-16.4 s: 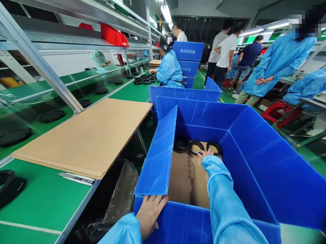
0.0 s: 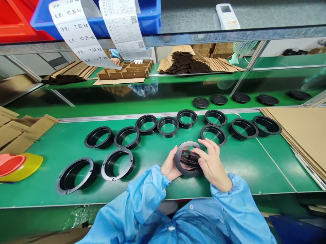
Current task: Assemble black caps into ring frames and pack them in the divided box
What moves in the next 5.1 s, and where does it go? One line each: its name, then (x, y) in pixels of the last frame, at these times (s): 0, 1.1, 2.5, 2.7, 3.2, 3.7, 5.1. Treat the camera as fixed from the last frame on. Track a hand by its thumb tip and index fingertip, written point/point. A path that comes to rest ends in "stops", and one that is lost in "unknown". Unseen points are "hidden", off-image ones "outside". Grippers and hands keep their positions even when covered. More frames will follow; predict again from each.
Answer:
black round vent cap: (189, 159) (189, 156) (207, 144) (210, 146) stops
black round vent cap: (201, 102) (201, 102) (201, 102) (201, 102) (201, 102) (184, 95) (179, 160)
left hand: (177, 146)/(191, 149) (175, 142)/(191, 145) (182, 147)/(191, 149) (180, 146)/(189, 147) (189, 147)/(191, 147) (186, 148)/(188, 147) (167, 139)/(187, 139)
right hand: (200, 158)/(191, 152) (212, 160)/(197, 146) (205, 146)/(209, 133) (213, 134)/(218, 118) (198, 105)/(198, 107) (189, 95)/(190, 99) (192, 154)/(184, 152)

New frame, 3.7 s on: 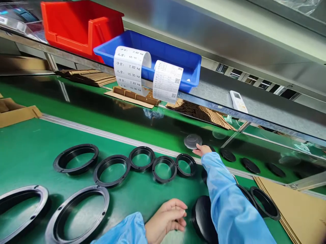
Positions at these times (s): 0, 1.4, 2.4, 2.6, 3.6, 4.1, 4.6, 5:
black round vent cap: (193, 142) (182, 241) (181, 230) (218, 173) (214, 178) stops
black round vent cap: (225, 170) (225, 170) (225, 170) (225, 170) (225, 170) (205, 137) (177, 240) outside
left hand: (185, 214)/(185, 210) (167, 195)/(188, 201) (171, 196)/(188, 202) (170, 193)/(184, 196) (172, 193)/(183, 203) (172, 197)/(179, 199) (161, 188)/(177, 183) (163, 194)/(183, 192)
right hand: (195, 141)/(195, 145) (199, 238)/(184, 223) outside/(183, 204) (206, 181)/(220, 165) (205, 159)/(207, 156) (203, 136)/(204, 141) (190, 228)/(196, 233) (197, 229)/(188, 211)

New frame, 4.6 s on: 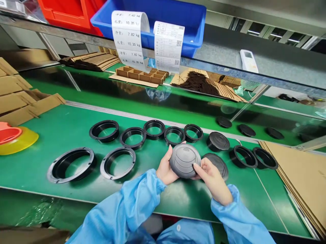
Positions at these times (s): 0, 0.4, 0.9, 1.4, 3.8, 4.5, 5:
black round vent cap: (185, 161) (188, 168) (190, 169) (189, 166) hidden (241, 165) (241, 165)
black round vent cap: (224, 122) (224, 122) (224, 122) (224, 122) (217, 111) (185, 170) (185, 171)
left hand: (172, 144)/(185, 142) (174, 148)/(190, 148) (173, 148)/(191, 148) (172, 147)/(190, 148) (185, 154)/(190, 155) (173, 147)/(187, 147) (174, 147)/(190, 149)
right hand: (195, 165)/(200, 170) (201, 166)/(194, 157) (204, 167)/(192, 160) (207, 165)/(193, 157) (216, 109)/(215, 113) (199, 166)/(192, 158) (196, 165)/(186, 161)

